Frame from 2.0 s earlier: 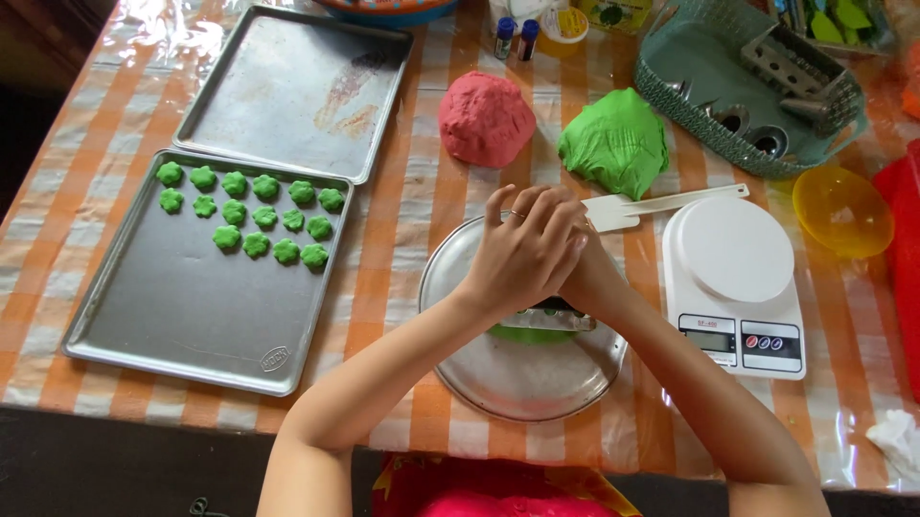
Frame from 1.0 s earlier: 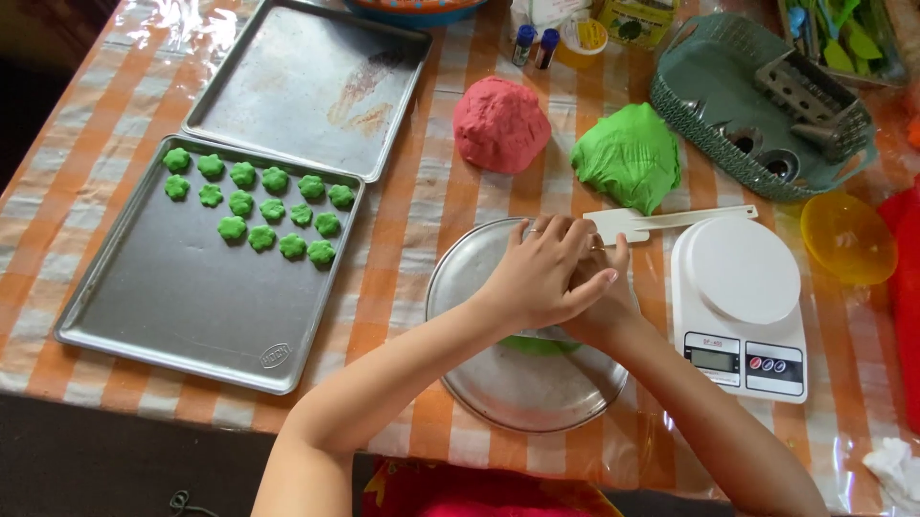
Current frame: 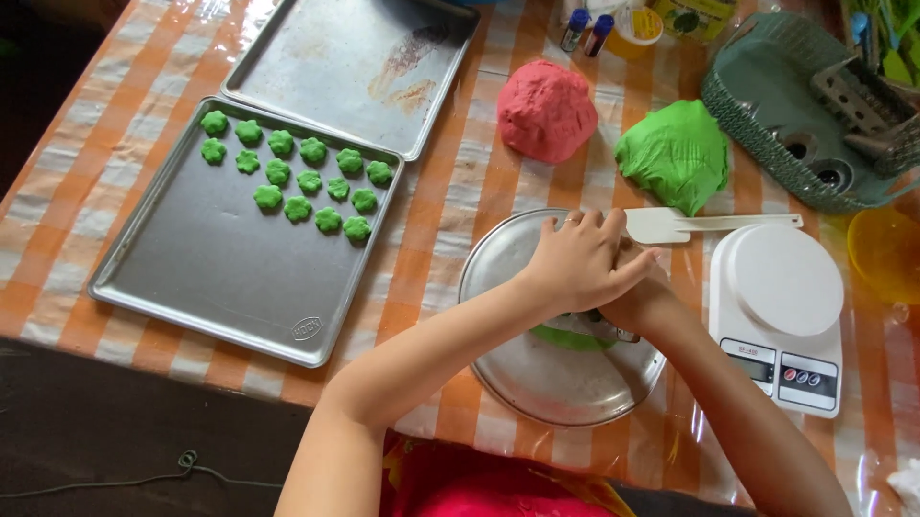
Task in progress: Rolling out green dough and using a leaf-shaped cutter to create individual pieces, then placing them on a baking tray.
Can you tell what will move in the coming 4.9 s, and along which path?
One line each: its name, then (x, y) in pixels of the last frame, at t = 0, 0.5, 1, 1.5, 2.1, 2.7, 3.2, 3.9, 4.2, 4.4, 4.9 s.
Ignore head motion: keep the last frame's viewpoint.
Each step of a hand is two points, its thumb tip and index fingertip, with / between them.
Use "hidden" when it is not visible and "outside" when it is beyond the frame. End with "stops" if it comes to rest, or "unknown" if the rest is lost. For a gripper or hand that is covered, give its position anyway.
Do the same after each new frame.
metal cutter with black handle: (586, 322) (587, 323) (582, 323) (590, 329) (602, 339) (607, 327) (610, 325) stops
left hand: (653, 256)/(614, 243) (660, 260)/(620, 242) (668, 298)/(677, 221) (704, 323)/(705, 227) (703, 330)/(695, 220) (642, 349)/(608, 305) (646, 349)/(612, 301) stops
right hand: (576, 262)/(585, 242) (573, 272)/(576, 253) (580, 275)/(581, 258) (591, 244)/(584, 227) (644, 237)/(628, 218) (644, 324)/(616, 309) (634, 333)/(612, 309) (639, 334)/(624, 320) (645, 353)/(649, 347) (643, 363)/(628, 310) (651, 361)/(654, 362)

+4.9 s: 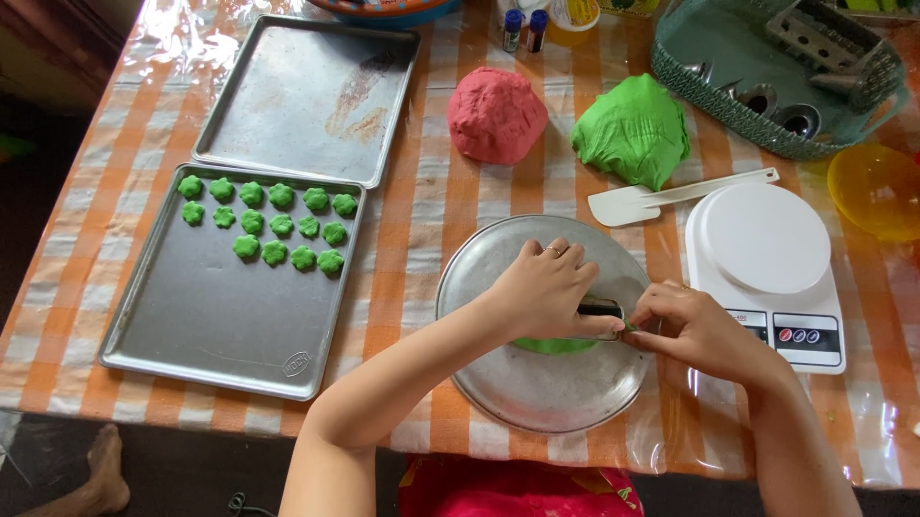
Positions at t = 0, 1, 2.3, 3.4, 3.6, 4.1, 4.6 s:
thin green dough scrap: (556, 346) (556, 346) (554, 348) (553, 358) (554, 358) (529, 350) (486, 374)
right hand: (628, 339)/(632, 338) (608, 348)/(608, 293) (580, 363)/(588, 352) (557, 383)/(581, 362) (557, 375)/(579, 354) (530, 385)/(528, 361) (493, 430)/(484, 411)

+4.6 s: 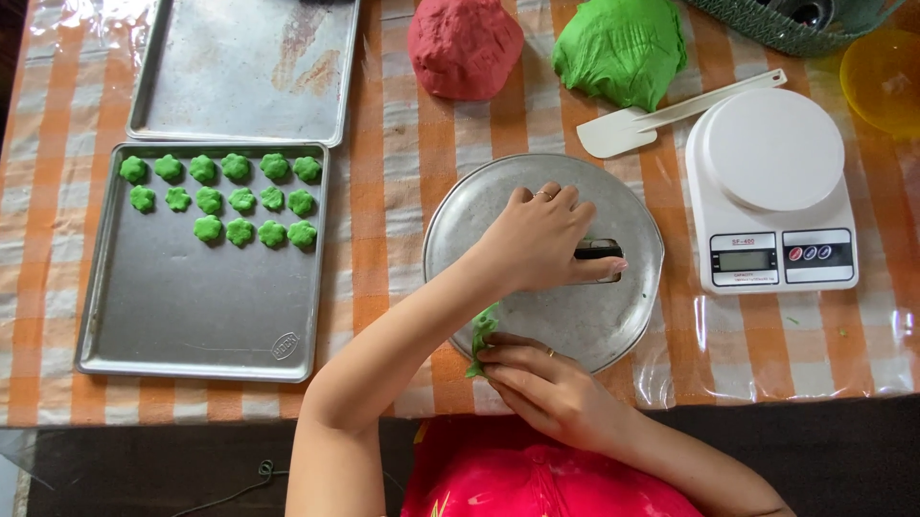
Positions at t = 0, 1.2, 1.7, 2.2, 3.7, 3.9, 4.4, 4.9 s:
metal cutter with black handle: (584, 256) (531, 268) (532, 268) (571, 266) stops
thin green dough scrap: (482, 337) (476, 278) (513, 160) hidden (812, 157) (822, 145) (814, 127) (860, 119)
left hand: (624, 267)/(574, 231) (451, 289)/(447, 270) (502, 146)/(504, 123) (533, 194)/(561, 154) (534, 209)/(571, 180) (536, 206)/(570, 183) stops
right hand: (497, 391)/(485, 372) (527, 225)/(528, 223) (524, 238)/(529, 231) (551, 224)/(548, 216) (844, 99)/(845, 97) (886, 94)/(883, 95) (809, 161)/(870, 123) (897, 123)/(901, 105)

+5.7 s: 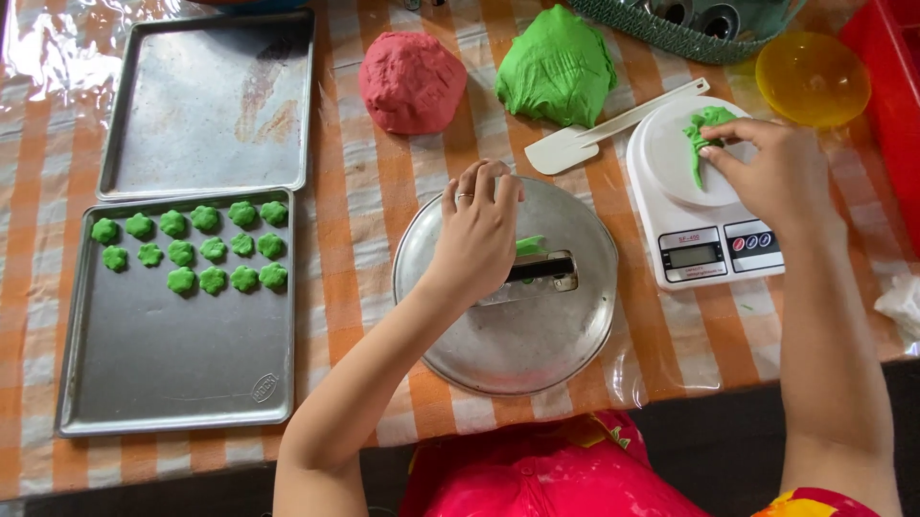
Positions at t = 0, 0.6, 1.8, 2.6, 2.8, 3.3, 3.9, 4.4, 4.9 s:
wide green dough scrap: (529, 247) (529, 247) (551, 222) (727, 145) (720, 147) stops
left hand: (488, 223)/(515, 201) (519, 199)/(534, 192) (518, 198)/(525, 194) (496, 207)/(518, 207) (495, 206)/(518, 207) (543, 288)/(527, 266) (534, 281)/(529, 266) (534, 270)/(525, 266) (534, 268)/(524, 269)
right hand: (703, 153)/(706, 133) (521, 203)/(499, 196) (553, 202)/(550, 209) (736, 153)/(744, 117) (727, 156)/(737, 117) (602, 206)/(597, 179) (570, 239)/(551, 232) stops

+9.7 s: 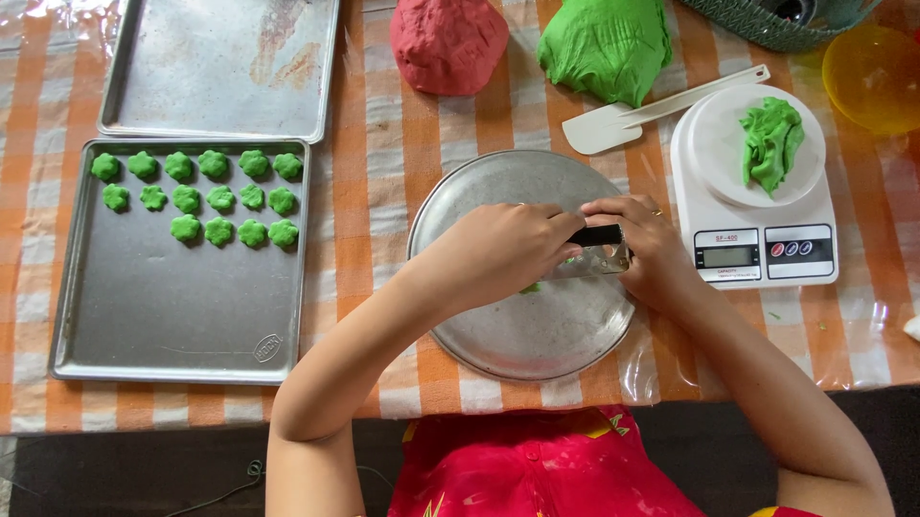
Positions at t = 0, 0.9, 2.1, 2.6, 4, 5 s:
metal cutter with black handle: (585, 246) (439, 118) (421, 147) stops
green flower-shaped dough piece: (529, 289) (529, 289) (534, 276) (515, 270) (503, 278) (141, 234)
left hand: (572, 239)/(558, 241) (446, 162)/(442, 131) (506, 237)/(503, 216) (512, 245)/(497, 223) (526, 272)/(536, 238) (150, 221)/(146, 225)
right hand: (595, 230)/(579, 223) (604, 228)/(581, 224) (526, 291)/(521, 256) (524, 263)/(523, 260) (557, 256)/(561, 218) (606, 242)/(609, 225)

